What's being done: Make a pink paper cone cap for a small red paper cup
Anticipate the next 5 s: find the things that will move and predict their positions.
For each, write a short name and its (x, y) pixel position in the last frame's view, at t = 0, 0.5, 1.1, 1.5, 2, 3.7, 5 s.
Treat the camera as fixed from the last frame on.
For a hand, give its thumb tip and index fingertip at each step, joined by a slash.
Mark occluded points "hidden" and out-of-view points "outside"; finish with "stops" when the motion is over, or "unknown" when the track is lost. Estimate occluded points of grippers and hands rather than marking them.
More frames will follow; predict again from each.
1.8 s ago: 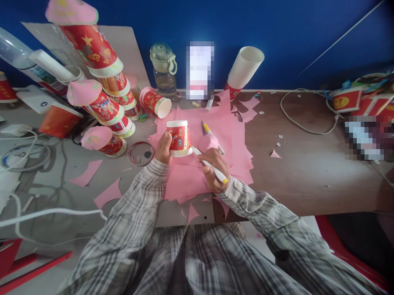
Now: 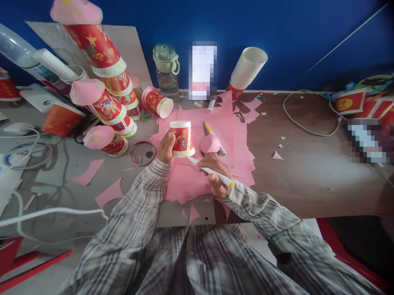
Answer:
small red paper cup: (182, 138) (182, 138) (183, 139) (183, 137) (185, 137) (195, 142) (194, 143)
white marker with yellow end: (212, 172) (217, 168) (213, 171) (225, 151) (226, 142) (211, 144) (219, 164)
left hand: (170, 133)/(181, 134) (172, 133)/(184, 131) (174, 133)/(184, 131) (172, 134)/(181, 133) (174, 132)/(180, 125) unknown
right hand: (205, 179)/(193, 167) (209, 174)/(199, 162) (205, 177)/(195, 166) (217, 158)/(216, 142) (214, 147)/(214, 132) (199, 151)/(198, 138) (209, 168)/(198, 149)

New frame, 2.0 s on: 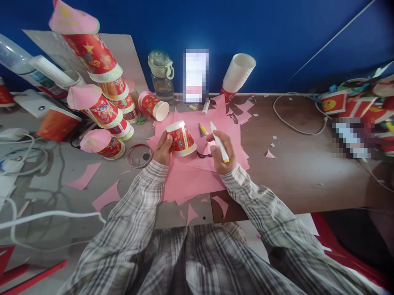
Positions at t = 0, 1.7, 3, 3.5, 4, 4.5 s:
small red paper cup: (180, 138) (191, 143) stops
white marker with yellow end: (220, 143) (207, 145) (214, 164) (216, 162) (218, 160) (213, 162)
right hand: (209, 148)/(209, 133) (195, 152)/(194, 140) (205, 168)/(194, 150) (209, 162)/(196, 150) (210, 157)/(199, 150) (206, 163)/(195, 151)

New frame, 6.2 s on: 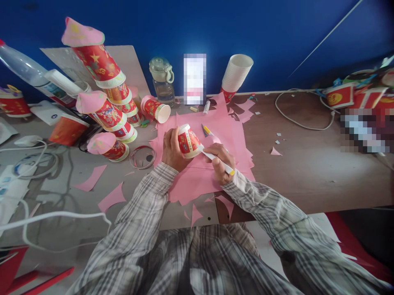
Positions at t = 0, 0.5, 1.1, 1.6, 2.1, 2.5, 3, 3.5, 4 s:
right hand: (208, 162)/(199, 153) (201, 168)/(194, 154) (210, 160)/(202, 155) (205, 162)/(197, 151) (210, 155)/(203, 150) (204, 162)/(198, 153) (205, 157)/(200, 153) (200, 164)/(194, 153) (202, 160)/(196, 153)

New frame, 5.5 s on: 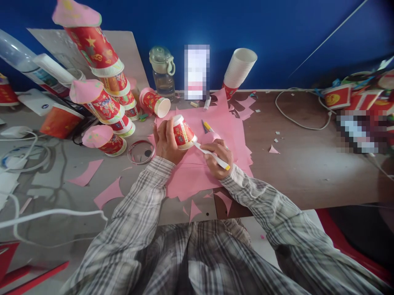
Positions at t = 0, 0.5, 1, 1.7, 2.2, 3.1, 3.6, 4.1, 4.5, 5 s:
white marker with yellow end: (212, 156) (206, 159) (208, 158) (205, 158) (207, 160) (206, 161) (205, 162) (206, 161) (208, 160) (213, 155)
right hand: (204, 155)/(197, 148) (196, 160)/(189, 149) (199, 157)/(191, 150) (195, 159)/(187, 151) (198, 158)/(192, 154) (196, 158)/(189, 154) (196, 160)/(189, 154) (198, 158)/(191, 155) (198, 160)/(192, 153) (204, 153)/(197, 148)

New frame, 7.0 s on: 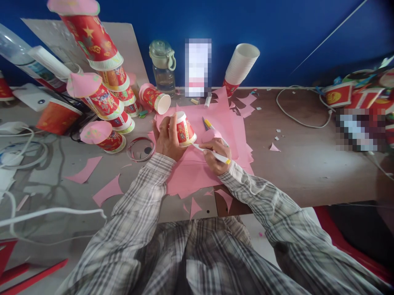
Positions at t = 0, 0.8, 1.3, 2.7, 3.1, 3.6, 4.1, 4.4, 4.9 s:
white marker with yellow end: (213, 154) (215, 150) (214, 150) (217, 150) (216, 150) (219, 150) stops
left hand: (193, 137)/(174, 115) (193, 140)/(174, 116) (194, 141)/(174, 116) (196, 143)/(178, 117) stops
right hand: (202, 151)/(197, 149) (204, 148)/(199, 143) (204, 147)/(199, 143) (205, 147)/(200, 143) (206, 146)/(201, 143) (207, 145)/(202, 141) (208, 143)/(203, 141) stops

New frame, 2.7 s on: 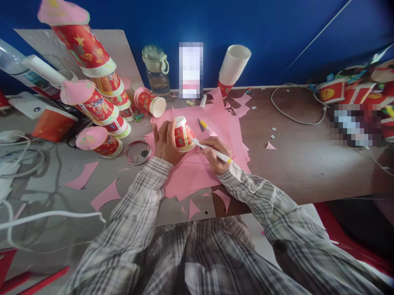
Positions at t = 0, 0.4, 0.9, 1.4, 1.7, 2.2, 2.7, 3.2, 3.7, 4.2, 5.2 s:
white marker with yellow end: (213, 152) (213, 151) (215, 151) (215, 149) (215, 149) (216, 148) (219, 142) (222, 136) (220, 132) (223, 128) (219, 123)

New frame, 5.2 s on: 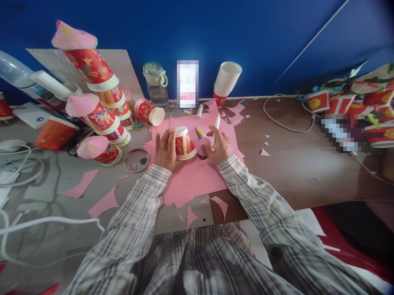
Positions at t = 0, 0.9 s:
white marker with yellow end: (215, 131) (225, 128)
pink paper cone cap: (204, 145) (214, 135)
right hand: (202, 146)/(206, 127) (210, 134)/(215, 121)

